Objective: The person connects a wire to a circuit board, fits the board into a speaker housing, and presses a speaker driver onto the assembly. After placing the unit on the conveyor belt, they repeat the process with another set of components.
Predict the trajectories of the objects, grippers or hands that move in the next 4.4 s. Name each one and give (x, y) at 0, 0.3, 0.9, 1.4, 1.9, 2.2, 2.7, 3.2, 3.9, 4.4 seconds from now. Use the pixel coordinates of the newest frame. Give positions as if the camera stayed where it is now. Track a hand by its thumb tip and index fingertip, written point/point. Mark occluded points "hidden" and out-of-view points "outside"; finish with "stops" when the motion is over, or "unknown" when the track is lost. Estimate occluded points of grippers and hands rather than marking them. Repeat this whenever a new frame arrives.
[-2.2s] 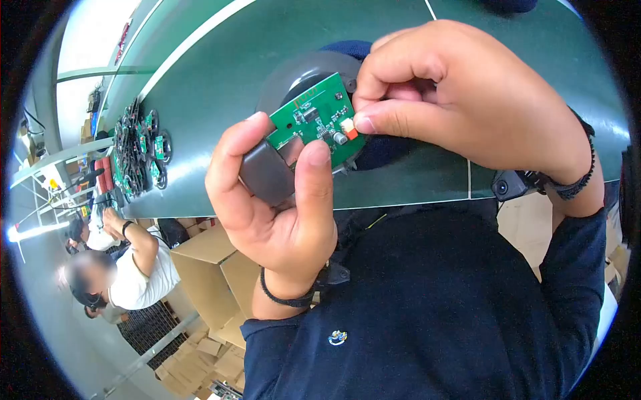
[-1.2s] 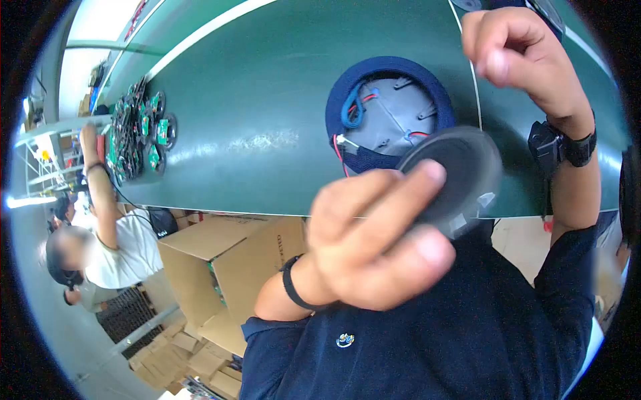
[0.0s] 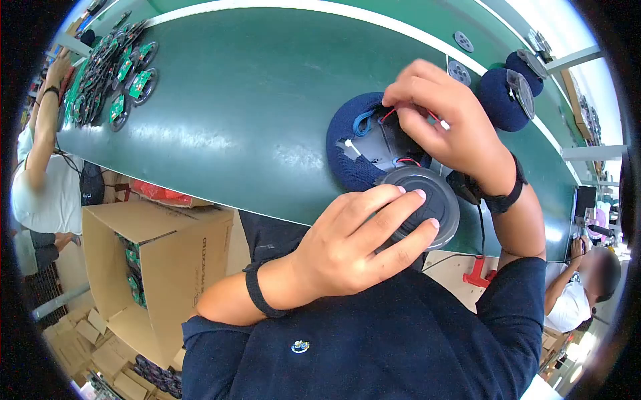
round gray cover with green circuit board: (416, 208) (414, 200) (351, 142) (358, 140) (366, 140) (366, 141) (364, 138) (372, 141) (404, 135) (402, 105)
thin dark gray button disc: (418, 204) (417, 188) hidden hidden hidden hidden hidden hidden hidden hidden
left hand: (400, 238)/(429, 225) (384, 213)/(391, 182) (343, 147)/(307, 102) (348, 149)/(315, 101) (361, 158)/(327, 105) (359, 155)/(324, 103) (358, 148)/(324, 98) (372, 153)/(339, 97) (366, 147)/(353, 94) (398, 103)/(374, 52)
right hand: (398, 112)/(392, 101) (418, 111)/(404, 94) (424, 140)/(398, 103) (418, 154)/(415, 150) (406, 156)/(409, 152) (402, 150)/(406, 145) (402, 148)/(402, 141) (399, 154)/(399, 148) (446, 134)/(425, 95) (440, 100)/(411, 107)

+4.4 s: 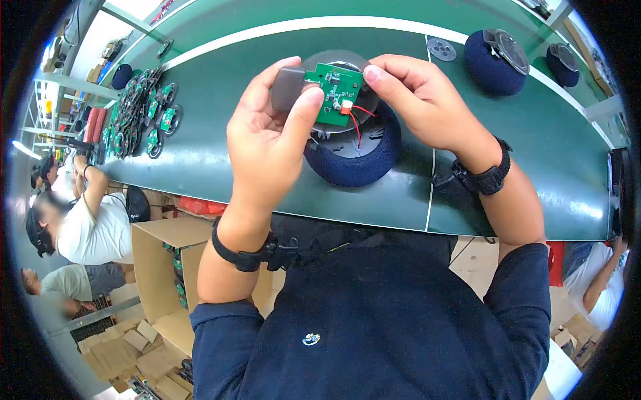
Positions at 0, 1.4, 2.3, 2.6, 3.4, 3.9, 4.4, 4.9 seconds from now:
round gray cover with green circuit board: (334, 93) (335, 108) (323, 126) (323, 139) outside outside outside outside
blue fabric speaker housing: (354, 142) (347, 143) (329, 143) (337, 149) (330, 5) outside outside outside
thin dark gray button disc: hidden (322, 135) (263, 107) (276, 104) (273, 109) (265, 108) (292, 1) (327, 1)
left hand: (318, 94)/(295, 61) (289, 142)/(269, 142) (246, 123)/(242, 125) (250, 123)/(247, 126) (252, 122)/(247, 123) (249, 118)/(247, 118) (283, 3)/(277, 4) (325, 3)/(311, 4)
right hand: (368, 77)/(358, 92) (376, 148)/(360, 71) (380, 156)/(362, 103) (383, 160)/(363, 89) (334, 16)/outside outside (346, 150)/(345, 163) (349, 138)/(351, 162)

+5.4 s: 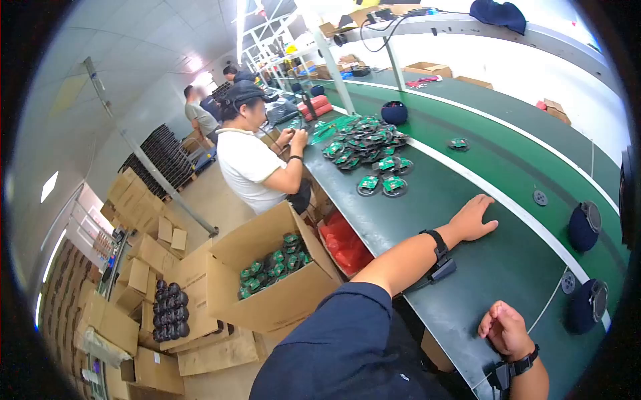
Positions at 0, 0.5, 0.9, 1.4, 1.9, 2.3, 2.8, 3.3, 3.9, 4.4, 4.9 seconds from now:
round gray cover with green circuit board: (458, 145) (458, 145) (458, 145) (458, 145) (458, 145) (458, 145) (458, 145) (471, 152) (424, 169) stops
blue fabric speaker housing: (395, 113) (395, 113) (395, 113) (395, 113) (395, 113) (395, 113) (395, 113) (395, 113) (395, 113) (423, 126) (484, 172)
left hand: (494, 224)/(491, 201) (480, 215)/(478, 208) (482, 213)/(479, 209) (479, 212)/(479, 208) (478, 211)/(478, 209) (480, 207)/(474, 189) (482, 169)/(476, 149) (456, 153)/(463, 158) (423, 172)/(415, 159) (432, 137)/(424, 118) (468, 185)/(471, 169)
right hand: (502, 303)/(494, 315) (513, 292)/(507, 302) (536, 285)/(531, 296) (572, 305)/(516, 347) (555, 318)/(507, 362) (506, 301)/(498, 305) (499, 302)/(488, 309) (495, 307)/(484, 301) (493, 308)/(484, 304) (493, 310)/(482, 301) (499, 302)/(488, 295)

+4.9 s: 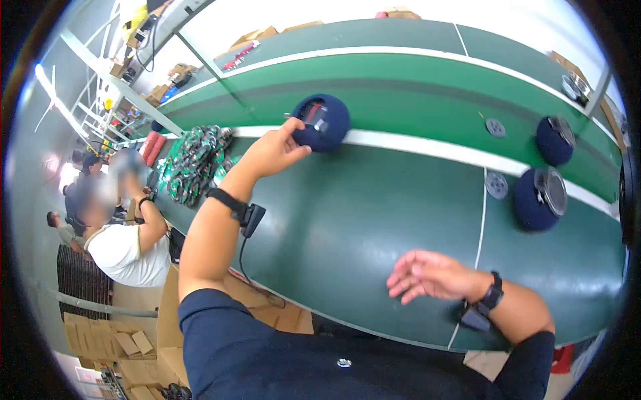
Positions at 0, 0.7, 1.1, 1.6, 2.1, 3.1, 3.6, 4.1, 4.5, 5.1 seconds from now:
round gray cover with green circuit board: (263, 155) (263, 155) (263, 155) (290, 169) (329, 207) (348, 275) (364, 267) stops
blue fabric speaker housing: (320, 123) (403, 267) (392, 267) stops
left hand: (305, 152)/(300, 132) (358, 239)/(361, 212) (263, 173)/(251, 162) (279, 183)/(270, 171) (316, 227)/(303, 208) (325, 286)/(307, 254) (353, 289)/(322, 254) (356, 286)/(329, 249) (355, 288)/(327, 251) (357, 290)/(331, 255)
right hand: (413, 270)/(396, 267) (407, 282)/(425, 270) (427, 283)/(431, 274) (432, 283)/(432, 268) (421, 305)/(426, 293) (393, 290)/(391, 282) (392, 289)/(394, 283) (396, 288)/(398, 282) stops

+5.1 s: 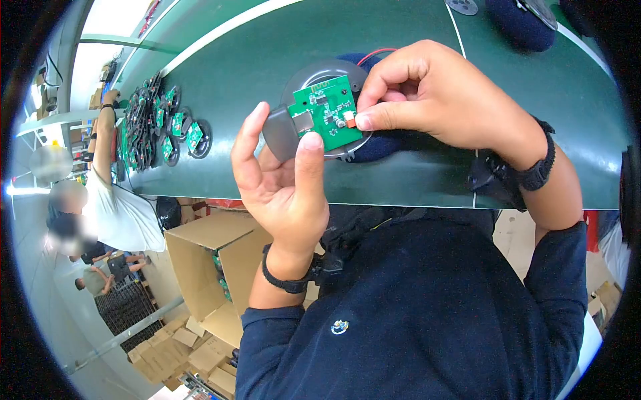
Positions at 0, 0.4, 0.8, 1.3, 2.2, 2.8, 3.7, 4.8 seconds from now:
round gray cover with green circuit board: (322, 112) (322, 135) (306, 136) (296, 134) (296, 124) (298, 122) hidden (306, 114)
left hand: (310, 141)/(253, 107) (305, 171)/(248, 147) (300, 169)/(246, 145) (284, 160)/(238, 137) (285, 152)/(233, 131) (287, 148)/(238, 125) unknown
right hand: (365, 121)/(376, 117) (379, 46)/(393, 68) (340, 21)/(322, 29) (341, 48)/(303, 39) (344, 112)/(344, 102) (343, 112)/(345, 103) (346, 117)/(352, 108) (391, 11)/(391, 23)

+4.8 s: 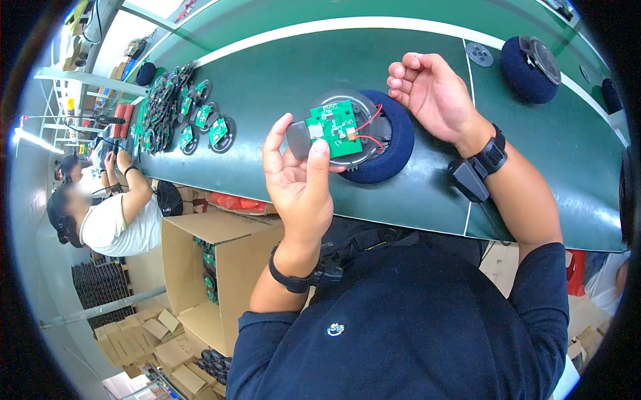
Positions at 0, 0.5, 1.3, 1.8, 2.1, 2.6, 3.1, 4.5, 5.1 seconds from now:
round gray cover with green circuit board: (335, 128) (325, 121) (379, 74) (362, 113) (371, 119) (402, 121) (395, 117) outside outside
blue fabric speaker housing: (373, 137) (373, 137) (360, 142) (355, 147) (354, 146) (391, 146) (382, 151) outside outside
thin dark gray button disc: hidden hidden hidden (359, 112) (368, 120) hidden hidden (301, 8) (312, 5)
left hand: (322, 145)/(287, 116) (303, 136)/(258, 107) (342, 147)/(337, 131) (327, 85)/(336, 90) (311, 75)/(315, 77) (357, 128)/(350, 115) (362, 133)/(356, 109) (301, 15)/(292, 15) (306, 14)/(287, 7)
right hand: (416, 57)/(415, 67) (423, 33)/(399, 41) (381, 84)/(361, 58) (384, 135)/(350, 115) (376, 166)/(354, 135) (364, 163)/(355, 88) (369, 165)/(361, 75) outside unknown

